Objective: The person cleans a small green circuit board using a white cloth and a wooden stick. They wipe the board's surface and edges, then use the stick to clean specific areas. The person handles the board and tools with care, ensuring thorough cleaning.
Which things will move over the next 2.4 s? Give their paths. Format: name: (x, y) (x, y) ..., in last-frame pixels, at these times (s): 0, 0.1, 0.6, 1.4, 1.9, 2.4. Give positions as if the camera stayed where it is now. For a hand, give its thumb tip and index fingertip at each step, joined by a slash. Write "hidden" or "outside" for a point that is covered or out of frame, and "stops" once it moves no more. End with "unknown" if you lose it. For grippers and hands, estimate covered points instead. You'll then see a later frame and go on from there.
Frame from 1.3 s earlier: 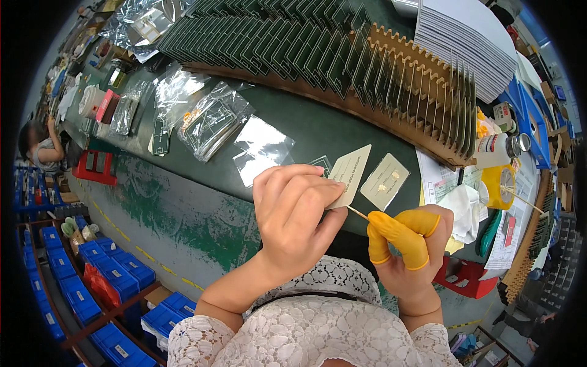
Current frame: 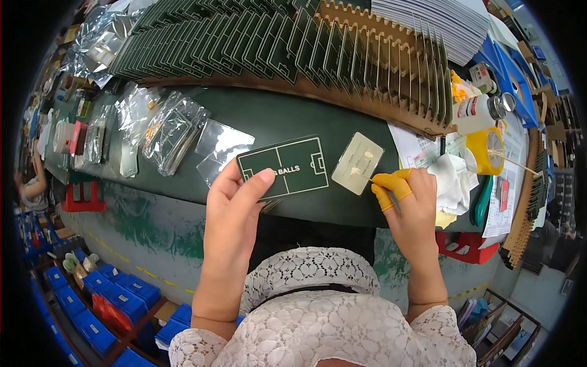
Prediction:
green soccer-field card with pale metallic back: (283, 169) (284, 168) (285, 167) (314, 174) stops
thin wooden stick: (369, 179) (369, 179) (368, 178) (321, 220) stops
left hand: (269, 170)/(270, 160) (267, 170)/(269, 161) (282, 182)/(265, 178) (309, 199)/(295, 193) stops
right hand: (380, 191)/(385, 178) (379, 192)/(384, 179) (382, 193)/(387, 180) (334, 235)/(341, 219) stops

